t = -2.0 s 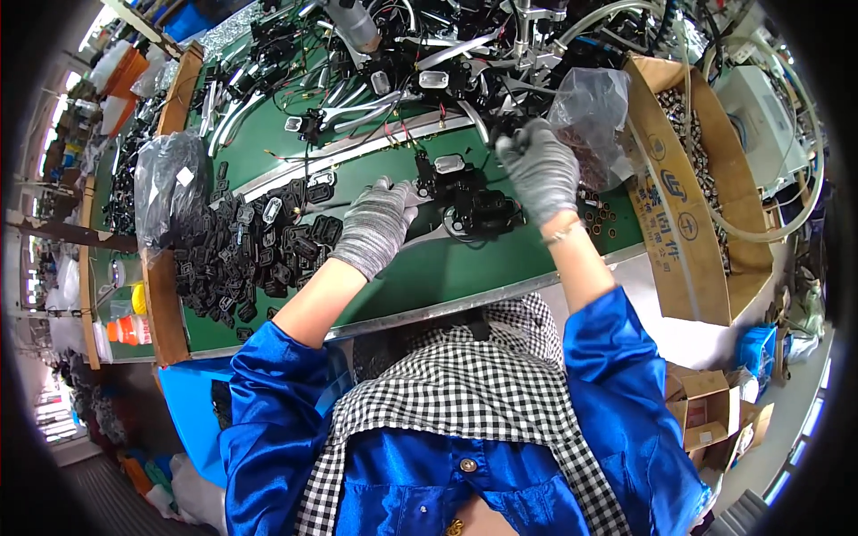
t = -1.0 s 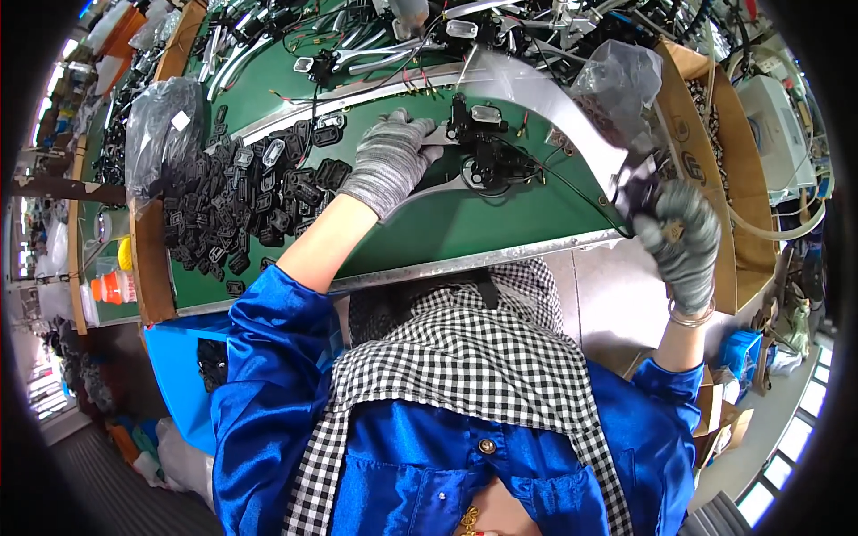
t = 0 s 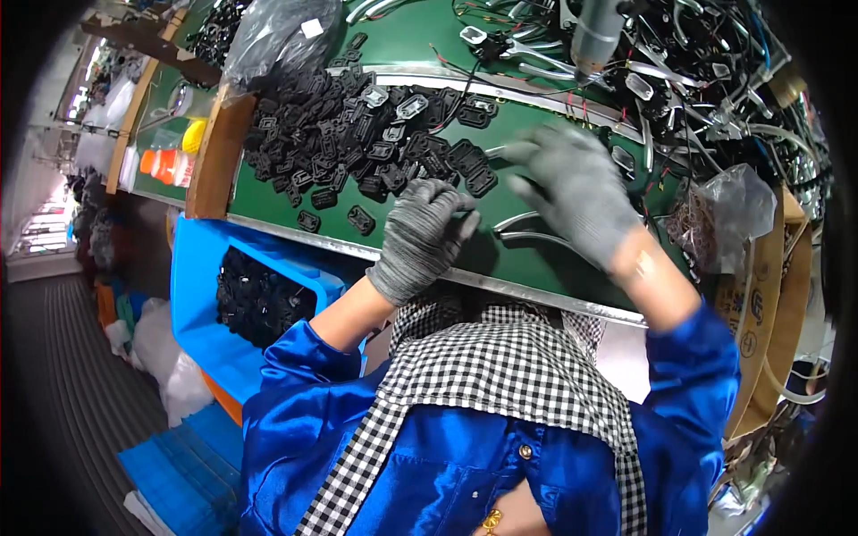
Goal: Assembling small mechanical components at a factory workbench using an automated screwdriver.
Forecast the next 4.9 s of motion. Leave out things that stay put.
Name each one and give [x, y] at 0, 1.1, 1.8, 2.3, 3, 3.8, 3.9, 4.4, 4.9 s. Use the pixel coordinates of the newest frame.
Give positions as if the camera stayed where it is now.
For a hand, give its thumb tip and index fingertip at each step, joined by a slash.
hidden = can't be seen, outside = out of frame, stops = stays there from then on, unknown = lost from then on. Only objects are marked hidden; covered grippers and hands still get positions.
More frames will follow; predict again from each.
black reservoir cover with printed text: hidden hidden [599, 163] [629, 180] [636, 170] [643, 156] [624, 158] stops
black rubber gasket: hidden [513, 150] [619, 170] [624, 185] hidden hidden hidden hidden hidden
left hand: [474, 222]/[468, 200] [340, 112]/[328, 105] [609, 172]/[608, 157] [616, 177]/[616, 164] [613, 175]/[615, 148] [592, 151]/[595, 122] [590, 155]/[594, 125] [584, 148]/[588, 120] [401, 179]/[393, 163]
right hand: [527, 182]/[526, 153] [531, 138]/[524, 126] [631, 175]/[628, 157] [644, 192]/[648, 170] [653, 171]/[643, 163] [637, 142]/[634, 141] [631, 155]/[631, 154] [637, 142]/[640, 134] [427, 113]/[419, 90]

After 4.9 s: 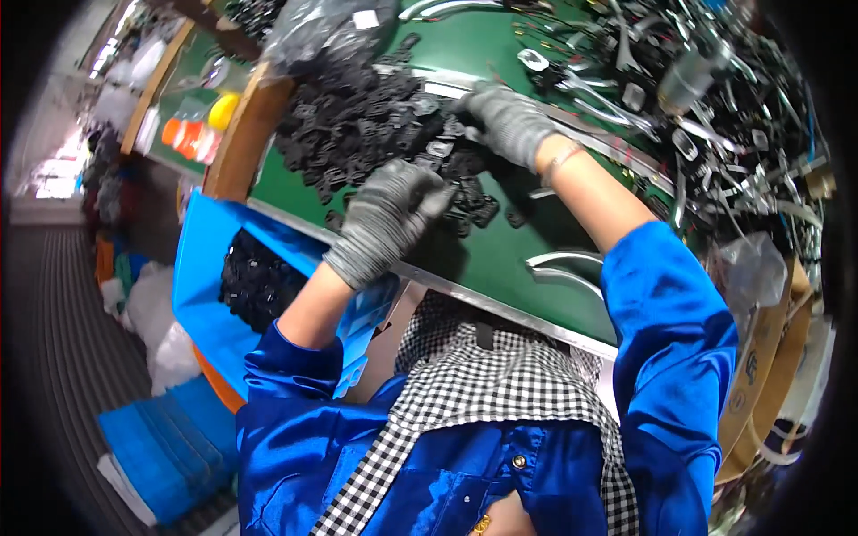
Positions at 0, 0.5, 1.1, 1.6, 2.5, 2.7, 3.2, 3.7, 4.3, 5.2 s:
black reservoir cover with printed text: hidden hidden hidden [620, 217] [681, 280] [679, 280] [684, 260] [657, 251] hidden hidden
black rubber gasket: hidden [499, 134] [574, 194] [635, 230] hidden hidden hidden hidden hidden hidden
left hand: [441, 200]/[435, 182] [370, 111]/[358, 100] [525, 135]/[529, 119] [625, 230]/[629, 207] [654, 276]/[663, 253] [655, 281]/[665, 252] [647, 254]/[658, 231] [603, 247]/[608, 229] [582, 238]/[585, 211] [558, 210]/[563, 197]
right hand: [472, 133]/[466, 108] [509, 135]/[505, 118] [592, 185]/[581, 175] [645, 235]/[640, 217] [690, 286]/[687, 266] [688, 285]/[680, 270] [683, 262]/[689, 248] [660, 249]/[663, 246] [664, 218]/[672, 205] [582, 204]/[562, 194]

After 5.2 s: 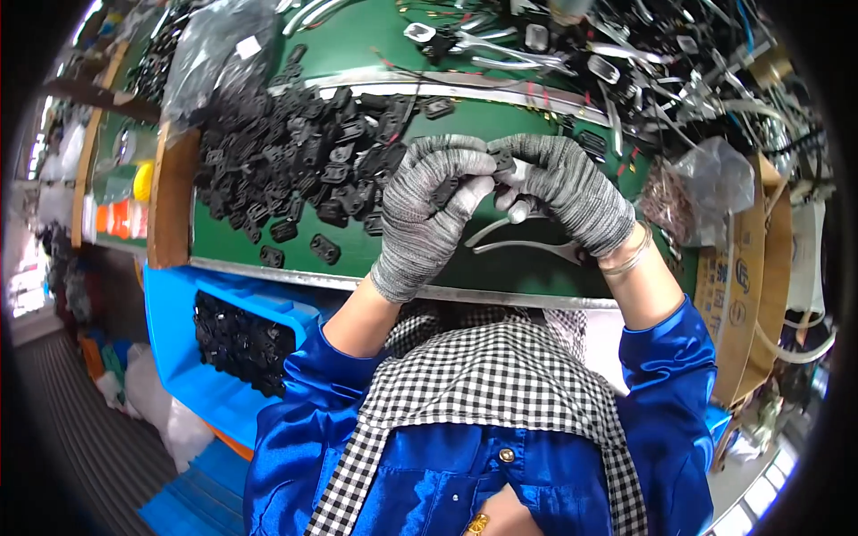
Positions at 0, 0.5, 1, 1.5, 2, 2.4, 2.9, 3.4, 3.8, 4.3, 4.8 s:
brake lever assembly with black cylinder: [570, 251] [570, 251] [570, 251] [577, 249] [583, 247] [591, 241] [599, 254] [606, 233] [608, 235] [610, 231] [614, 232]
black reservoir cover with printed text: [446, 192] [517, 194] [609, 232] [623, 256] [612, 250] [608, 240] [609, 254] [617, 236] [617, 237] [619, 232] [623, 231]
black rubber gasket: [505, 165] [558, 192] hidden hidden hidden hidden hidden hidden hidden hidden hidden
yellow automatic screwdriver with screw feeder: [744, 74] hidden hidden hidden hidden hidden [751, 84] [762, 326] [758, 332] [759, 338] [763, 300]
left hand: [478, 177]/[479, 162] [552, 208]/[551, 187] [589, 237]/[591, 205] [617, 266]/[620, 227] [577, 274]/[582, 233] [590, 265]/[593, 218] [605, 264]/[603, 227] [610, 251]/[609, 216] [612, 249]/[607, 215] [615, 244]/[609, 210] [618, 246]/[615, 211]
right hand: [502, 163]/[480, 158] [582, 196]/[562, 176] [619, 251]/[625, 223] [641, 258]/[639, 243] [621, 246]/[627, 238] [644, 225]/[652, 210] unknown

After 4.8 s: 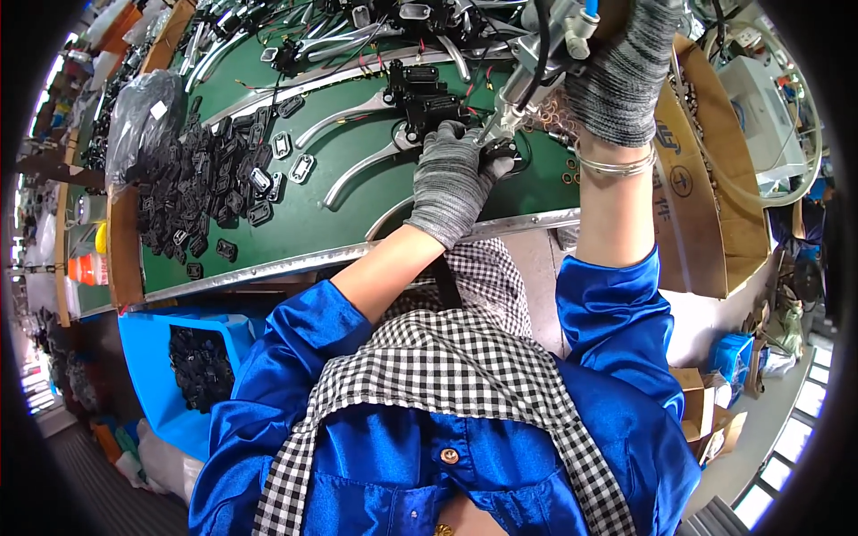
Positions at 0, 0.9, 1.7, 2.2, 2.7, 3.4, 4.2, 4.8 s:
brake lever assembly with black cylinder: [429, 115] [429, 115] [437, 110] [439, 120] [442, 122] [445, 125] [442, 122] [439, 130]
black reservoir cover with printed text: [441, 105] [441, 105] [441, 102] [445, 113] [448, 115] stops
yellow automatic screwdriver with screw feeder: [570, 38] [529, 54] outside [476, 12] [469, 22] [454, 12] outside outside
left hand: [502, 167]/[484, 134] [504, 165]/[486, 129] [454, 116]/[431, 83] [456, 132]/[434, 107] unknown
right hand: [638, 25]/outside [600, 48]/[573, 23] outside outside outside outside outside outside

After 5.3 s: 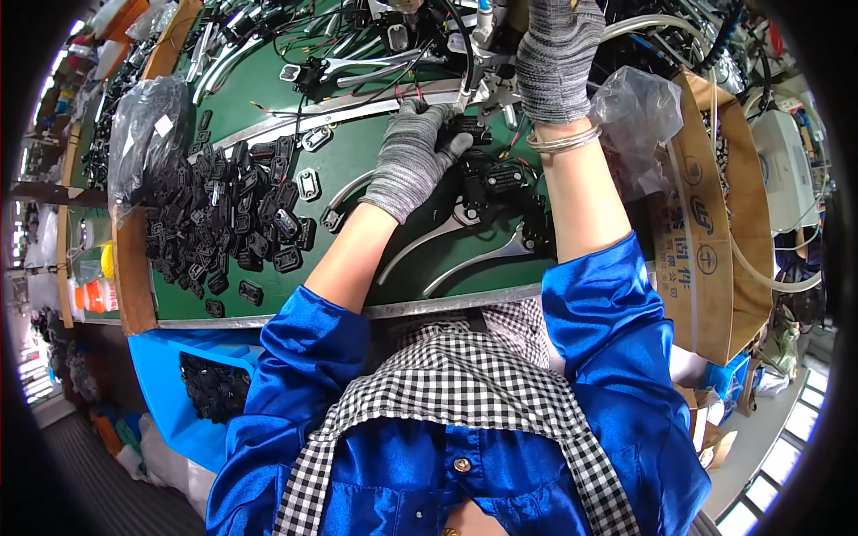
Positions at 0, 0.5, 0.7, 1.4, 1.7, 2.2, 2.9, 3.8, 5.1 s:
brake lever assembly with black cylinder: [457, 131] [458, 134] [460, 130] [462, 132] [455, 127] [441, 136] [440, 109] [392, 297] [327, 247]
brake lever assembly with black cylinder: [485, 188] [485, 188] [485, 188] [485, 188] [485, 188] [485, 188] [484, 150] [509, 235] [427, 175]
brake lever assembly with black cylinder: [536, 229] [536, 229] [536, 229] [536, 229] [536, 229] [536, 229] [544, 203] [564, 252] [513, 154]
black reservoir cover with printed text: [466, 125] [468, 128] [470, 124] [471, 126] [467, 121] [461, 122] [441, 98] [409, 331] [321, 238]
black reservoir cover with printed text: [503, 177] [503, 177] [503, 177] [503, 177] [503, 177] [503, 177] [520, 138] hidden [435, 166]
black reservoir cover with printed text: [561, 216] [561, 216] [561, 216] [561, 216] [561, 216] [561, 216] [555, 194] hidden [505, 141]
yellow automatic screwdriver with screw feeder: [504, 29] [492, 15] [491, 11] [484, 19] [504, 12] hidden hidden outside outside
left hand: [467, 138]/[449, 107] [467, 142]/[451, 111] [466, 140]/[452, 109] [469, 141]/[442, 100] [468, 146]/[439, 105] [418, 218]/[396, 153] [435, 226]/[433, 172] [494, 242]/[504, 201] [485, 241]/[480, 232]
right hand: outside outside outside outside outside [579, 226]/[590, 189] [542, 218]/[562, 182] [708, 123]/[707, 124] [658, 172]/[658, 131]

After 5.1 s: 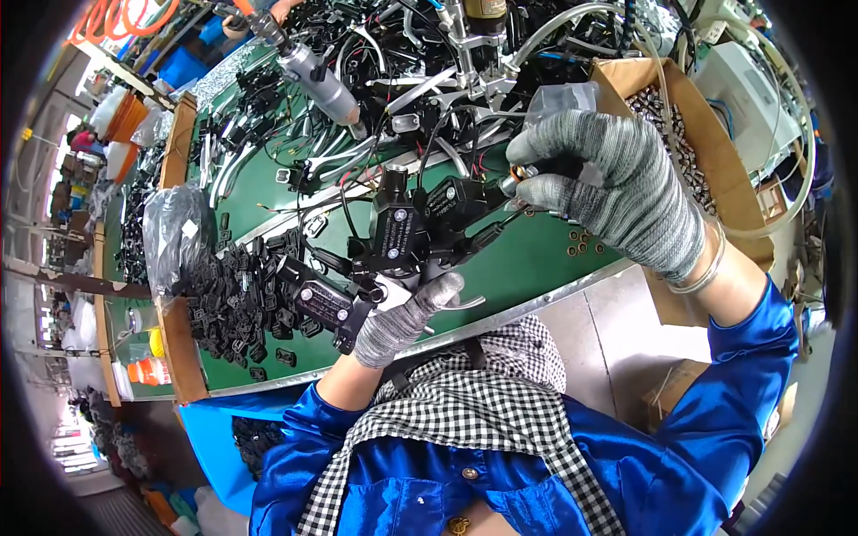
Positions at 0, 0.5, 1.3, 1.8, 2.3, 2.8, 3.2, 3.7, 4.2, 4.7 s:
brake lever assembly with black cylinder: [328, 308] [341, 331] [353, 319] [355, 322] [373, 322] [390, 300] [401, 311] [367, 325] [376, 337] [390, 353]
brake lever assembly with black cylinder: [395, 241] [402, 238] [412, 229] [417, 236] [429, 238] [448, 227] [462, 243] [457, 260] [461, 270] [461, 275]
brake lever assembly with black cylinder: [453, 208] [457, 208] [459, 209] [462, 221] [472, 226] [485, 213] [512, 228] [514, 257] stops
black reservoir cover with printed text: [323, 303] [352, 338] [366, 329] [370, 332] [388, 330] hidden hidden hidden hidden hidden
black reservoir cover with printed text: [397, 233] [416, 247] [429, 241] [434, 249] [448, 253] [470, 255] [485, 256] [476, 280] [482, 289] [478, 289]
black reservoir cover with printed text: [446, 198] [468, 199] hidden hidden hidden hidden [528, 224] [520, 255] [524, 264] [520, 264]
banjo bolt with copper washers: [523, 173] [531, 200] [544, 185] [520, 205] [530, 209] [540, 197] [567, 219] [579, 260] hidden hidden
banjo bolt with copper washers: hidden hidden hidden hidden hidden [643, 79] [503, 162] [495, 204] [506, 222] [515, 229]
left hand: [449, 282]/[450, 275] [459, 274]/[438, 241] [463, 258]/[445, 232] [462, 267]/[421, 213] [469, 268]/[443, 209] [469, 264]/[464, 230] [467, 284]/[463, 261] [480, 303]/[477, 267] [469, 294]/[467, 263] [440, 292]/[441, 266]
right hand: [529, 189]/[523, 154] [531, 181]/[539, 163] [555, 180]/[570, 182] [644, 106]/[645, 104] [644, 105]/[643, 103] [653, 86]/[647, 80] [518, 165]/[503, 136] [514, 209]/[498, 182] [520, 219]/[522, 199] [525, 218]/[528, 203]

